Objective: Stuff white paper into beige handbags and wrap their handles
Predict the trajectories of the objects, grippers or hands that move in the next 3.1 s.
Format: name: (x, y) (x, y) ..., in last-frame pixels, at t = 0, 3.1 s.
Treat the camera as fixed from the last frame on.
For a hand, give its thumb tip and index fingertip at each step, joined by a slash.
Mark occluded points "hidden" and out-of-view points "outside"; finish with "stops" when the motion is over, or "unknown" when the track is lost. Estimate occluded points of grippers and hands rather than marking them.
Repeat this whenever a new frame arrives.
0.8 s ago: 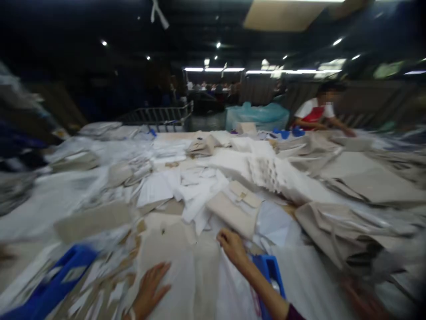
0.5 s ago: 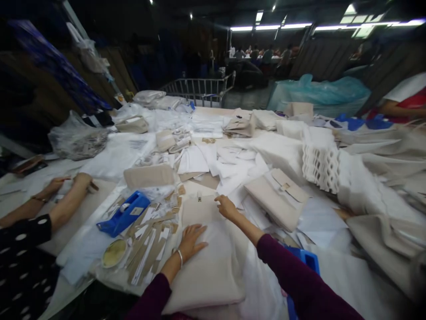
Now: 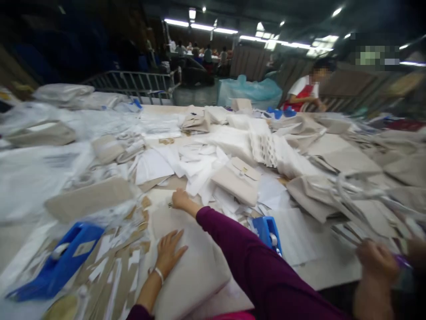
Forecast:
left hand: (183, 248)/(182, 233) (185, 269)/(161, 248)
right hand: (174, 204)/(175, 198) (187, 261)/(192, 258)

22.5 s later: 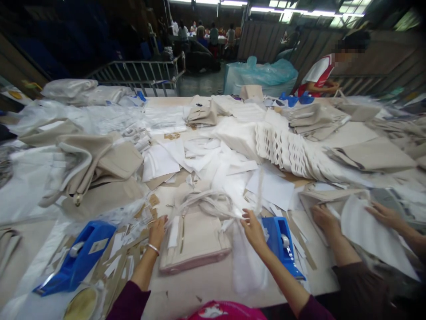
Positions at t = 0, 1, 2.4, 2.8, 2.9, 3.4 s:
beige handbag with zipper and long handles: (196, 236) (205, 251) (198, 260) (197, 234) stops
left hand: (163, 215)/(169, 215) (196, 211)/(192, 210) (132, 184)/(135, 180) (152, 182)/(149, 181) (155, 194)/(149, 190) (180, 232)/(169, 218)
right hand: (242, 221)/(241, 212) (217, 223)/(211, 216) (250, 194)/(246, 192) (238, 192)/(241, 187) (239, 200)/(243, 191) (225, 225)/(230, 215)

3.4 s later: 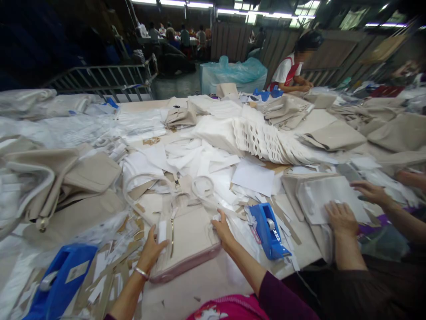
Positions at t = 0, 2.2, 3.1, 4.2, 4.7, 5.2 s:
beige handbag with zipper and long handles: (186, 238) (190, 239) (183, 268) stops
white foam padding sheet: hidden (235, 129) (173, 248) (181, 235) stops
left hand: (168, 238)/(155, 226) (163, 234)/(148, 224) (145, 299)/(153, 284) (165, 247)/(165, 240) (169, 223)/(172, 213) (174, 221)/(176, 215)
right hand: (213, 222)/(218, 211) (235, 126)/(237, 125) (196, 259)/(183, 257) (200, 250)/(187, 259) (199, 249)/(188, 256) (198, 251)/(190, 255)

